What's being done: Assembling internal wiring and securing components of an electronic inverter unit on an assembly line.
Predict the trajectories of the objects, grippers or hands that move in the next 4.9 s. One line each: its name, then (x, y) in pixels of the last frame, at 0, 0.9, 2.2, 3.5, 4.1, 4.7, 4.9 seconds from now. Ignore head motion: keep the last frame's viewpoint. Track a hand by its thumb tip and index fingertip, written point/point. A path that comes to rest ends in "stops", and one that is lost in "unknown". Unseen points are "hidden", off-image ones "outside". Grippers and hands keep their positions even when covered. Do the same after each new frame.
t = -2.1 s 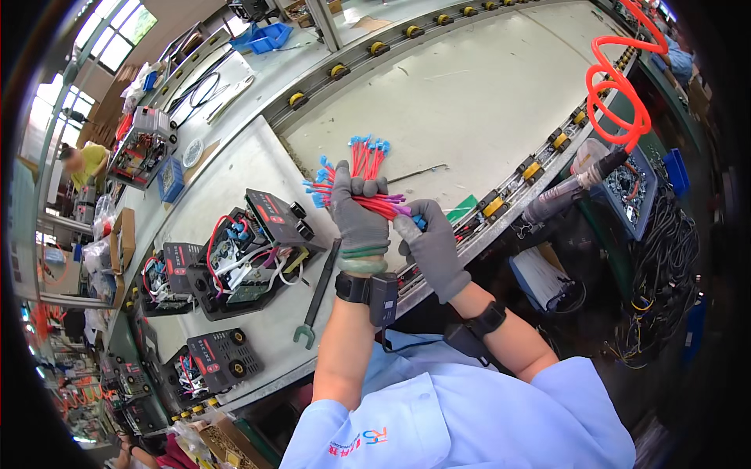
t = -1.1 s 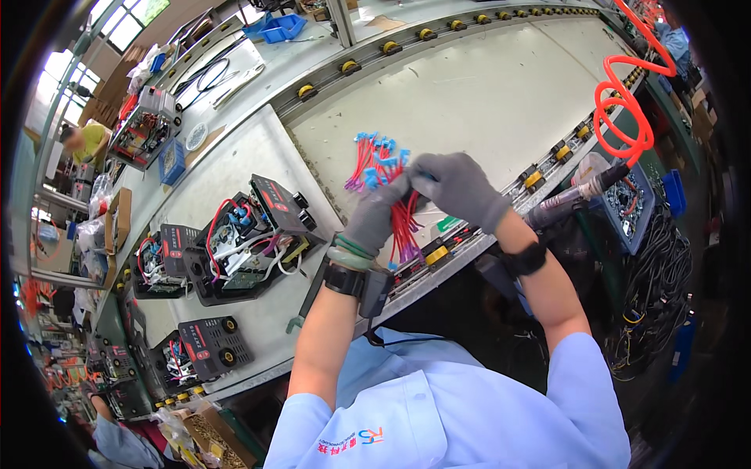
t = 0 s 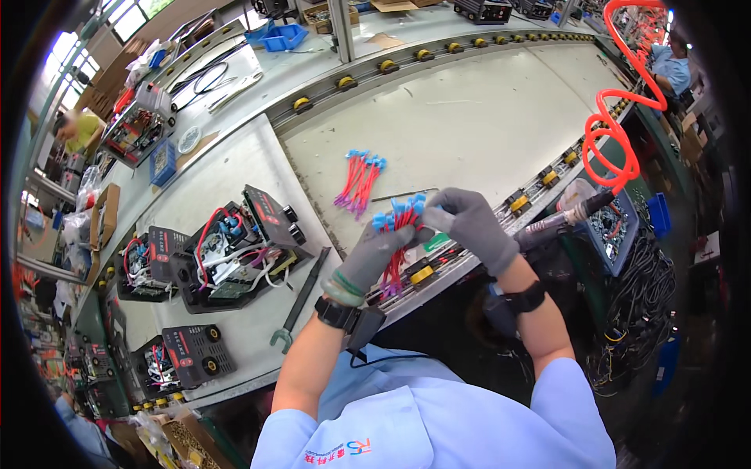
bundle of red wires with blue and purple connectors: (398, 240) (376, 255) (375, 265) (372, 268) stops
left hand: (408, 224)/(416, 217) (390, 241)/(397, 238) (388, 246)/(395, 242) (380, 253)/(386, 235) (385, 259)/(393, 248) (378, 258)/(391, 244) (383, 262)/(396, 240)
right hand: (426, 217)/(429, 214) (407, 229)/(418, 204) (398, 234)/(401, 214) (386, 222)/(388, 222) (376, 249)/(379, 247) (383, 225)/(383, 222) (376, 248)/(377, 241)

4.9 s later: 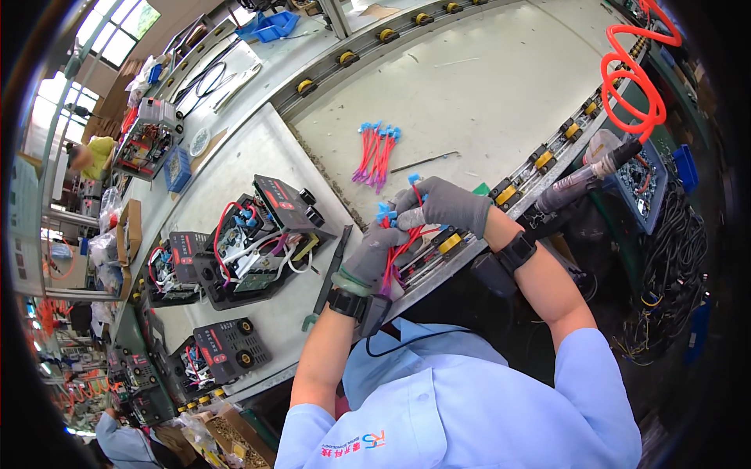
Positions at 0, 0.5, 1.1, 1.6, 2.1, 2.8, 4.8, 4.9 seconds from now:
bundle of red wires with blue and purple connectors: (394, 246) (399, 246) (399, 246) (395, 237) (398, 237) (403, 237) (384, 274) (385, 275)
left hand: (407, 235)/(418, 210) (415, 234)/(426, 198) (409, 235)/(419, 218) (406, 216)/(414, 213) (408, 216)/(419, 218) (408, 219)/(424, 225) (387, 239)/(390, 247) (387, 241)/(389, 250)
right hand: (398, 221)/(399, 214) (403, 223)/(401, 215) (410, 223)/(412, 216) (409, 199)/(415, 198) (406, 213)/(399, 203) (401, 204)/(396, 189) (364, 234)/(360, 225) (364, 235)/(359, 228)

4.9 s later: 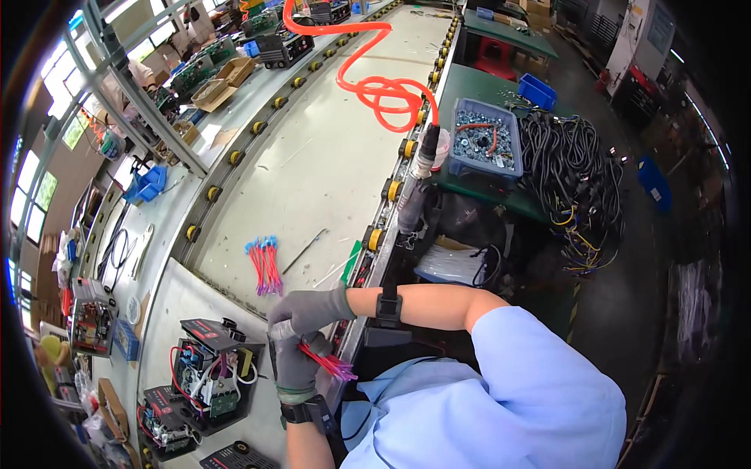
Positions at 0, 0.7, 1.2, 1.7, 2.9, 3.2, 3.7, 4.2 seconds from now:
bundle of red wires with blue and purple connectors: (312, 354) (273, 322) (281, 330) (324, 343) (272, 332) (263, 338) (275, 371) (268, 400)
left hand: (297, 327)/(302, 334) (249, 305)/(262, 298) (281, 313)/(291, 313) (327, 335)/(335, 327) (259, 347)/(245, 339) (253, 373)/(240, 366) (290, 371)/(294, 358) (286, 388)/(299, 382)
right hand: (278, 332)/(276, 329) (292, 339)/(299, 347) (297, 290)/(288, 275) (292, 322)/(291, 317) (276, 336)/(271, 334) (273, 343)/(267, 340) (281, 349)/(272, 335) (269, 393)/(241, 360)

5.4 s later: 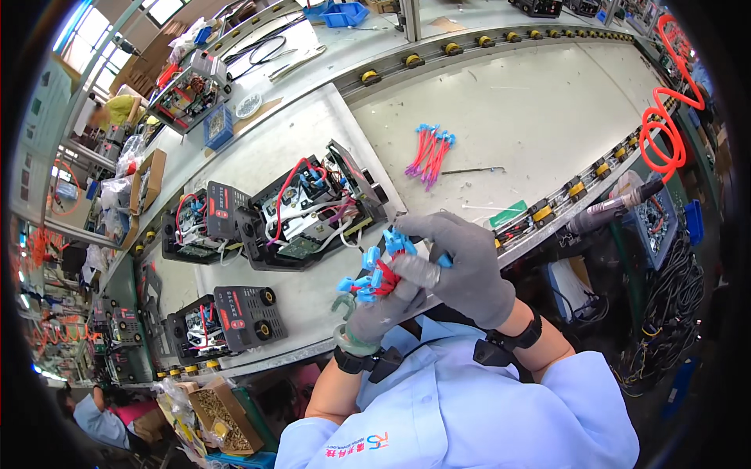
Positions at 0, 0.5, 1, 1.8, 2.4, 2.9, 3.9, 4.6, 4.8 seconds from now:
bundle of red wires with blue and purple connectors: (385, 281) (381, 279) (383, 280) (378, 273) (387, 283) (395, 280) (413, 287) (435, 283) (441, 282)
left hand: (415, 275)/(419, 272) (402, 282)/(421, 285) (401, 281)/(425, 259) (393, 260)/(410, 277) (404, 277)/(409, 294) (406, 264)/(428, 278) (420, 276)/(440, 297) (441, 271)/(456, 301) (450, 273)/(460, 300)
right hand: (401, 264)/(402, 226) (419, 259)/(416, 227) (409, 268)/(389, 221) (415, 260)/(426, 207) (419, 292)/(420, 279) (402, 257)/(407, 243) (442, 249)/(423, 243) (431, 246)/(412, 217) (421, 251)/(411, 234)

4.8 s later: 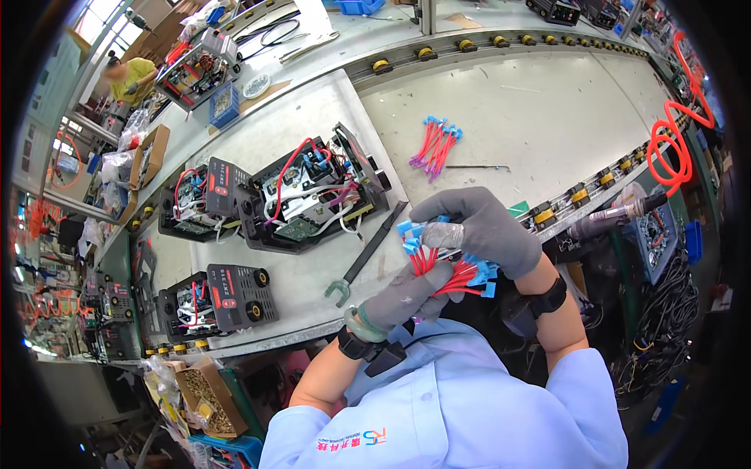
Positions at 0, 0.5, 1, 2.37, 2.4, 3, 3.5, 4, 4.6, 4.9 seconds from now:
bundle of red wires with blue and purple connectors: (439, 274) (453, 284) (467, 277) (487, 213) (487, 214) (498, 207) stops
smaller bundle of red wires with blue and purple connectors: (437, 147) (437, 147) (437, 147) (423, 144) (423, 141) (439, 217) (365, 235) (364, 242) (398, 248) (402, 248)
left hand: (449, 266)/(456, 294) (458, 271)/(463, 304) (472, 262)/(471, 293) (424, 149)/(416, 144) (429, 146)/(422, 142) (443, 220)/(464, 223) (370, 227)/(397, 216) (377, 236)/(399, 230) (425, 240)/(423, 227) (424, 239)/(426, 230)
right hand: (421, 240)/(413, 222) (451, 232)/(419, 211) (463, 253)/(446, 241) (506, 201)/(507, 197) (506, 202)/(507, 197) (475, 197)/(468, 171) (422, 259)/(425, 246) (421, 239)/(428, 223) (403, 238)/(422, 198) (418, 223)/(429, 198)

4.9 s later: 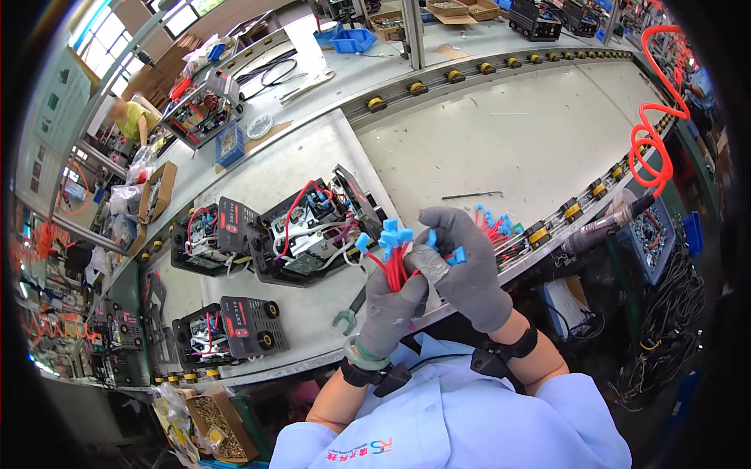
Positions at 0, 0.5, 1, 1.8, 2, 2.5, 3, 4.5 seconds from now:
smaller bundle of red wires with blue and purple connectors: (398, 276) (403, 273) (401, 271) (397, 272) (398, 274) (407, 271) (409, 270) (426, 282)
left hand: (419, 267)/(422, 259) (417, 270)/(428, 277) (412, 265)/(424, 268) (401, 267)/(424, 269) (409, 267)/(425, 268) (411, 263)/(434, 266) (411, 267)/(433, 270) (437, 279)/(445, 303)
right hand: (413, 253)/(421, 229) (415, 260)/(417, 225) (419, 255)/(420, 229) (417, 261)/(417, 236) (417, 268)/(417, 240) (431, 251)/(429, 225) (424, 251)/(426, 232) (419, 264)/(415, 244)

